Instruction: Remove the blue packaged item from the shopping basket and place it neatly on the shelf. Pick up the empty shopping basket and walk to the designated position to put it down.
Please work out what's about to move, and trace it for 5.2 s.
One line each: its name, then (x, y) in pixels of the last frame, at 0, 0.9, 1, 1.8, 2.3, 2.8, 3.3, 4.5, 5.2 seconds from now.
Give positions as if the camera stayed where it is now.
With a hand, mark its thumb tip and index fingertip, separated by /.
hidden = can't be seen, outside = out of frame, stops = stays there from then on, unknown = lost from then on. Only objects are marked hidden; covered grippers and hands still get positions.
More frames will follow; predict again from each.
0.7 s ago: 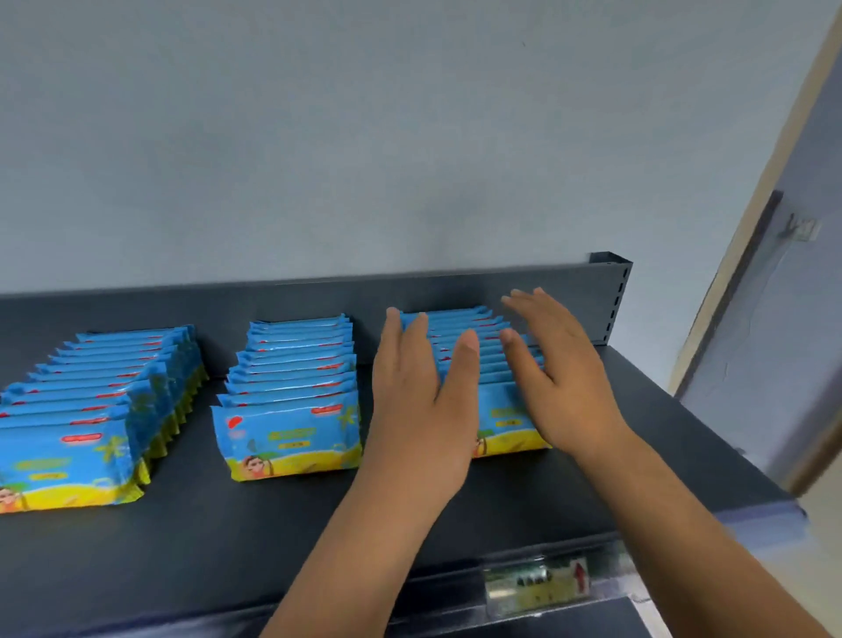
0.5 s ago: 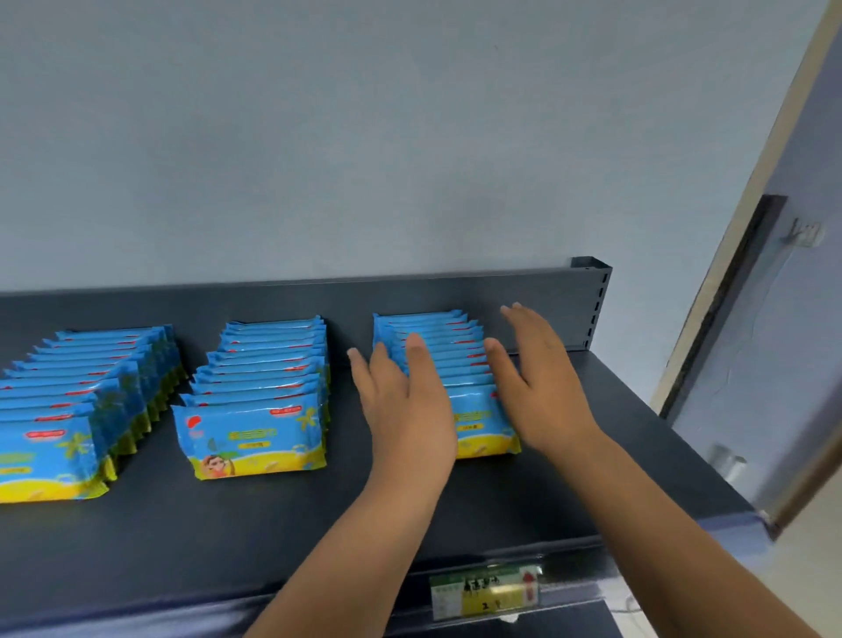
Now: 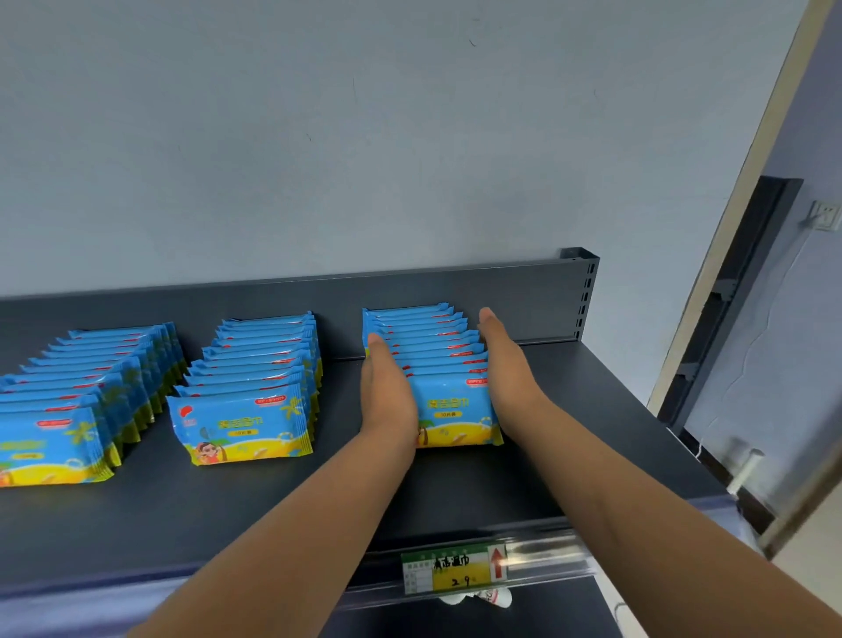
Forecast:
row of blue wet wipe packs: (441, 375) (428, 376) (426, 376) (429, 375) (391, 378) (391, 378) hidden hidden hidden
left hand: (373, 331)/(404, 338) (361, 330)/(404, 332) (358, 328)/(402, 332) (355, 325)/(385, 331) (339, 357)/(316, 337) outside unknown
right hand: (479, 312)/(449, 337) (469, 309)/(435, 330) (469, 311)/(433, 331) (471, 312)/(454, 315) (369, 353)/(383, 304) outside unknown

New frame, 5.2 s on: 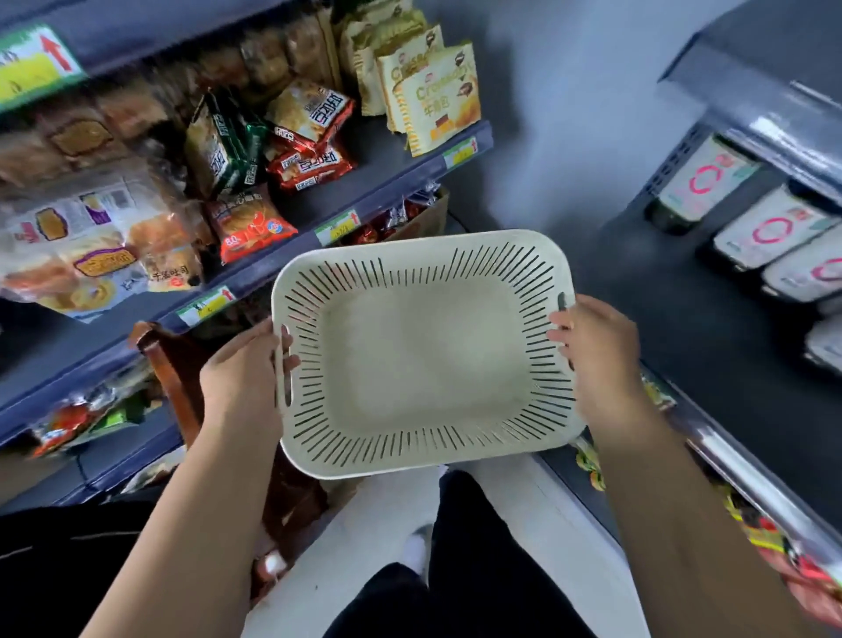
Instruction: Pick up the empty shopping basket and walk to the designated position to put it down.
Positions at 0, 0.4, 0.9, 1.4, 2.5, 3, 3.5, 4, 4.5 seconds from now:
white slotted plastic basket: (426, 353) (585, 484) outside outside hidden hidden hidden outside outside
left hand: (281, 338)/(284, 319) (450, 397)/(460, 376) outside outside unknown
right hand: (569, 318)/(550, 303) outside/(841, 545) outside unknown

